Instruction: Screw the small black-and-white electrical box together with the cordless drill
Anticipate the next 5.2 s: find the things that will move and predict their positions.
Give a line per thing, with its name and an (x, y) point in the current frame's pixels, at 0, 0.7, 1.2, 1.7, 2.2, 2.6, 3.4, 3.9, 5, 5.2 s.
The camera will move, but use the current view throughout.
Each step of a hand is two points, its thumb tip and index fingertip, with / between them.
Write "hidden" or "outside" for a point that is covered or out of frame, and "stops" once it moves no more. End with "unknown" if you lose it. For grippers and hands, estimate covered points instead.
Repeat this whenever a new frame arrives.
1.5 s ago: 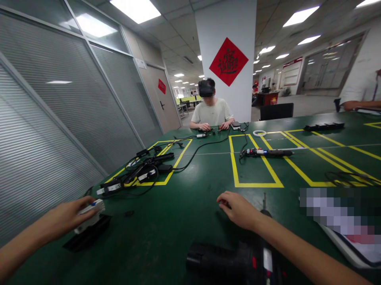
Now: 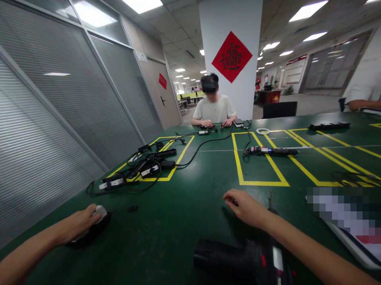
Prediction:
small black-and-white electrical box: hidden hidden (102, 220) (169, 196) (190, 192) (195, 192) (195, 193) (198, 192) (221, 180) (229, 177)
small black clip: (133, 208) (133, 208) (154, 200) (174, 192) (191, 188) hidden hidden hidden hidden hidden
right hand: (228, 202)/(224, 201) (153, 215)/(158, 209) (131, 211)/(136, 205) (173, 189)/(174, 193) (192, 187)/(192, 189) (196, 187)/(195, 189) (198, 187)/(197, 190) (200, 185)/(200, 189) (224, 175)/(222, 176) (231, 171)/(230, 174)

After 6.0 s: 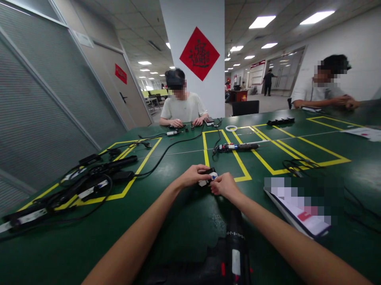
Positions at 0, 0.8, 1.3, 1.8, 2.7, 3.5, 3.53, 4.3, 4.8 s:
black and red cordless drill: (229, 261) (229, 261) (229, 261) (231, 263) (131, 216) (146, 220) (145, 219) (153, 218) (154, 216)
left hand: (211, 177)/(214, 171) (210, 180)/(216, 171) (209, 176)/(212, 162) outside/(220, 247) (128, 248)/(153, 219) (149, 237)/(165, 226) (148, 235)/(164, 225) (156, 233)/(171, 226) (159, 232)/(173, 225)
right hand: (210, 181)/(210, 185) (212, 181)/(214, 169) (212, 179)/(217, 165) (234, 177)/(233, 170) (209, 185)/(210, 172) (210, 182)/(209, 170) stops

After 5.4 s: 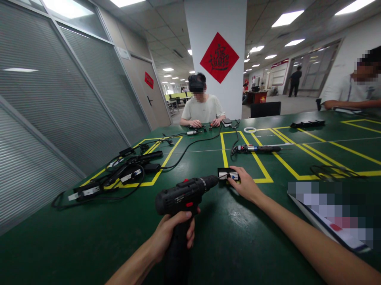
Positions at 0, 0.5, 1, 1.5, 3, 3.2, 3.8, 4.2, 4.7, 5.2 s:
black and red cordless drill: (182, 201) (181, 201) (181, 202) (185, 204) (190, 207) (191, 206) stops
left hand: (190, 211)/(200, 209) (192, 211)/(200, 209) (192, 211)/(200, 210) (196, 213)/(203, 212) (204, 217)/(200, 243) (204, 217)/(202, 240) (202, 216)/(206, 224) (202, 215)/(206, 225) (203, 215)/(206, 228) (204, 214)/(208, 224)

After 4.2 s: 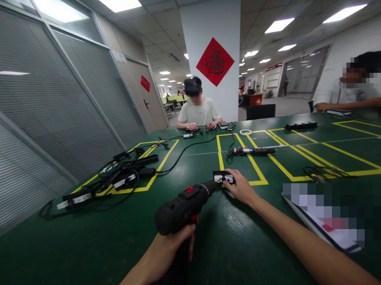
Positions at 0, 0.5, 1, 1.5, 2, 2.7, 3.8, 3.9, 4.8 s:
left hand: (195, 221)/(200, 231) (196, 221)/(200, 234) (197, 220)/(202, 230) (197, 219)/(201, 235) (197, 220)/(201, 226) (197, 220)/(202, 226) (196, 219)/(202, 223) (196, 218)/(202, 228) (198, 220)/(202, 226)

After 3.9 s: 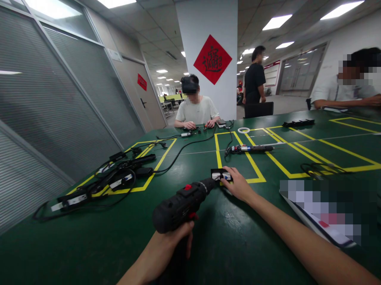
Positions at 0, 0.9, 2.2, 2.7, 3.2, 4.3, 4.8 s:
left hand: (192, 218)/(198, 228) (194, 220)/(198, 226) (195, 219)/(198, 220) (194, 220)/(197, 223) (194, 220)/(198, 231) stops

